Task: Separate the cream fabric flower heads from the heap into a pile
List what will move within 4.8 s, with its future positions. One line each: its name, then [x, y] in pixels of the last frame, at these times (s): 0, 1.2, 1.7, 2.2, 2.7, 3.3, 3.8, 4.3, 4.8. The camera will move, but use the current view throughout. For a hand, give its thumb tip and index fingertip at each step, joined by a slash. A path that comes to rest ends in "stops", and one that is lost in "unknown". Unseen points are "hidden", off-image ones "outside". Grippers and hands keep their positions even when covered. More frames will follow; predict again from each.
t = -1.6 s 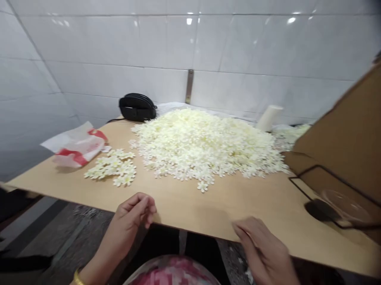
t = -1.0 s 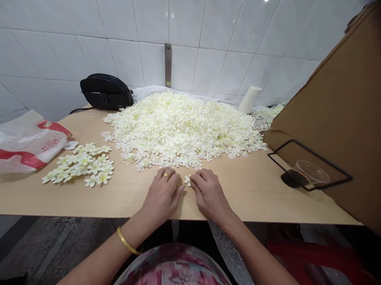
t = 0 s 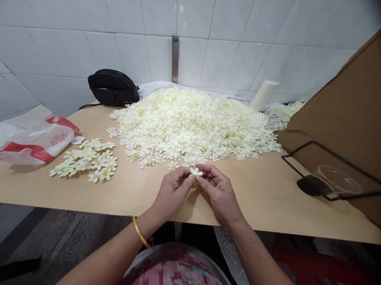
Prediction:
cream fabric flower head: [196, 172] [192, 173] [194, 178] [188, 170] [181, 168] [182, 171] [177, 173] [192, 154] [175, 160]
left hand: [194, 177]/[196, 180] [192, 175]/[190, 180] [196, 174]/[191, 186] [190, 170]/[187, 179] [185, 163]/[180, 174] [186, 166]/[183, 173] [181, 158]/[185, 174] [195, 155]/[185, 161] [184, 147]/[181, 150]
right hand: [197, 175]/[197, 167] [199, 176]/[196, 167] [199, 172]/[193, 176] [197, 167]/[192, 174] [202, 145]/[202, 155] [205, 131]/[203, 132] [183, 165]/[180, 171] [200, 154]/[200, 161] [198, 141]/[194, 146]

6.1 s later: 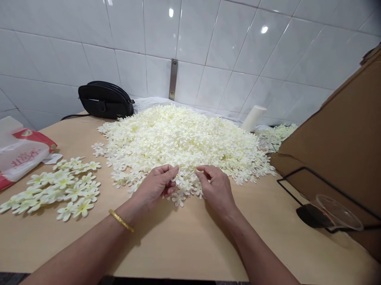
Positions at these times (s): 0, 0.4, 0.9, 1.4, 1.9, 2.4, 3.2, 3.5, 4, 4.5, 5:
cream fabric flower head: [177, 179] [184, 179] [185, 177] [184, 181] [182, 182] [185, 178] [183, 177] [183, 179] [184, 181] [182, 181] [184, 176]
left hand: [181, 167]/[172, 176] [187, 179]/[183, 179] [186, 173]/[185, 175] [187, 178]/[182, 184] [184, 171]/[180, 182] [188, 181]/[184, 182] [187, 181]/[182, 179] [185, 182]/[181, 180] [187, 178]/[179, 188] [186, 173]/[180, 185] [186, 176]/[181, 182]
right hand: [200, 172]/[196, 172] [189, 177]/[185, 176] [191, 177]/[188, 183] [189, 178]/[187, 185] [185, 177]/[187, 183] [190, 175]/[190, 181] [190, 178]/[189, 185] [189, 177]/[187, 181] [187, 177]/[185, 186] [185, 178]/[186, 183] [192, 178]/[188, 178]

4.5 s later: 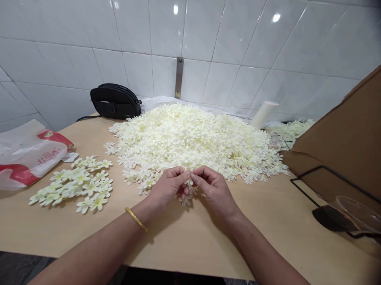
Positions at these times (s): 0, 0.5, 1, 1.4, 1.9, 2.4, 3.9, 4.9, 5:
left hand: [193, 171]/[188, 183] [193, 174]/[189, 179] [196, 177]/[191, 180] [193, 172]/[189, 179] [195, 175]/[192, 178] [193, 173]/[190, 178] [187, 157]/[183, 163] [194, 159]/[193, 171] [197, 162]/[194, 172]
right hand: [193, 176]/[193, 181] [199, 176]/[195, 176] [198, 178]/[194, 187] [197, 177]/[191, 178] [199, 178]/[192, 184] [196, 175]/[191, 184] [215, 151]/[211, 157] [200, 164]/[194, 170] [200, 164]/[197, 172]

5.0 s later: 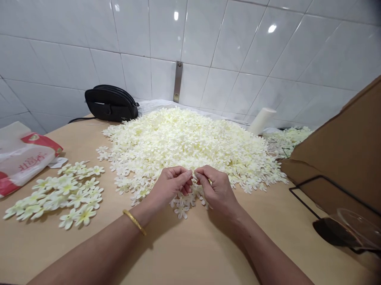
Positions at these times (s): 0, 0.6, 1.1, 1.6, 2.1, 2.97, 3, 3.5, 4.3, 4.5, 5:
left hand: [195, 172]/[192, 182] [195, 176]/[190, 184] [189, 174]/[186, 181] [196, 176]/[192, 182] [194, 178]/[192, 181] [185, 173]/[183, 174] [185, 173]/[182, 173] [184, 171]/[184, 176] [197, 172]/[194, 170] [202, 176]/[198, 173] [189, 162]/[187, 162]
right hand: [199, 174]/[195, 182] [198, 173]/[198, 182] [208, 168]/[203, 173] [199, 176]/[189, 177] [198, 178]/[188, 181] [209, 170]/[201, 168] [209, 169]/[202, 168] [204, 173]/[196, 162] [198, 179]/[197, 189] [198, 182]/[194, 191] [216, 167]/[208, 164]

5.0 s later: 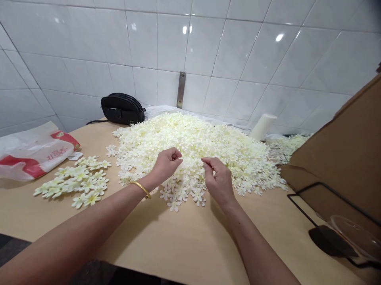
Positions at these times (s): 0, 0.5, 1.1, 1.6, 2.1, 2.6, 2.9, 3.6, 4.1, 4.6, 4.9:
cream fabric flower head: hidden hidden hidden hidden [167, 217] [164, 228] [164, 228] [169, 233] [160, 238] [161, 236] [160, 245]
cream fabric flower head with yellow center: [92, 198] [92, 198] [92, 198] [93, 200] [122, 214] [157, 231] [141, 223] [108, 207] stops
left hand: [183, 160]/[181, 160] [192, 196]/[194, 174] [181, 199]/[183, 171] [90, 214]/[95, 201] [167, 255]/[170, 224] [151, 244]/[163, 230] [144, 245]/[161, 234] [162, 268]/[175, 243] [149, 266]/[159, 238] [145, 257]/[156, 235] [130, 232]/[136, 214]
right hand: [205, 165]/[199, 163] [203, 170]/[195, 163] [205, 168]/[201, 163] [200, 169]/[197, 165] [204, 168]/[200, 166] [204, 168]/[199, 168] [203, 168]/[198, 168] [204, 169]/[198, 168] [171, 260]/[162, 241] [159, 260]/[158, 252] [147, 280]/[157, 251]

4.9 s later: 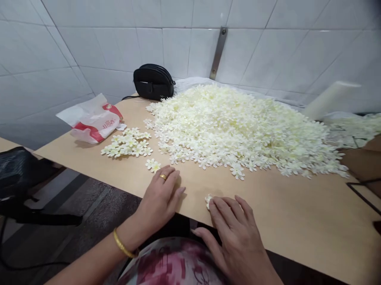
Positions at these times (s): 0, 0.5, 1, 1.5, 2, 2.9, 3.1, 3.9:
cream fabric flower head: [209, 202] [237, 217] [242, 160] [230, 149] [224, 153] [231, 152] [233, 157] [234, 153]
left hand: [181, 189]/[183, 176] [218, 210]/[227, 207] [235, 166]/[237, 173] [231, 150]/[227, 156] [222, 155]/[220, 162] [232, 153]/[222, 129] [231, 156]/[221, 133] [235, 153]/[233, 154]
right hand: [201, 223]/[204, 206] [241, 218]/[236, 225] [248, 153]/[241, 172] [232, 152]/[229, 151] [226, 155]/[227, 159] [234, 155]/[229, 144] [235, 160]/[226, 147] [237, 155]/[235, 163]

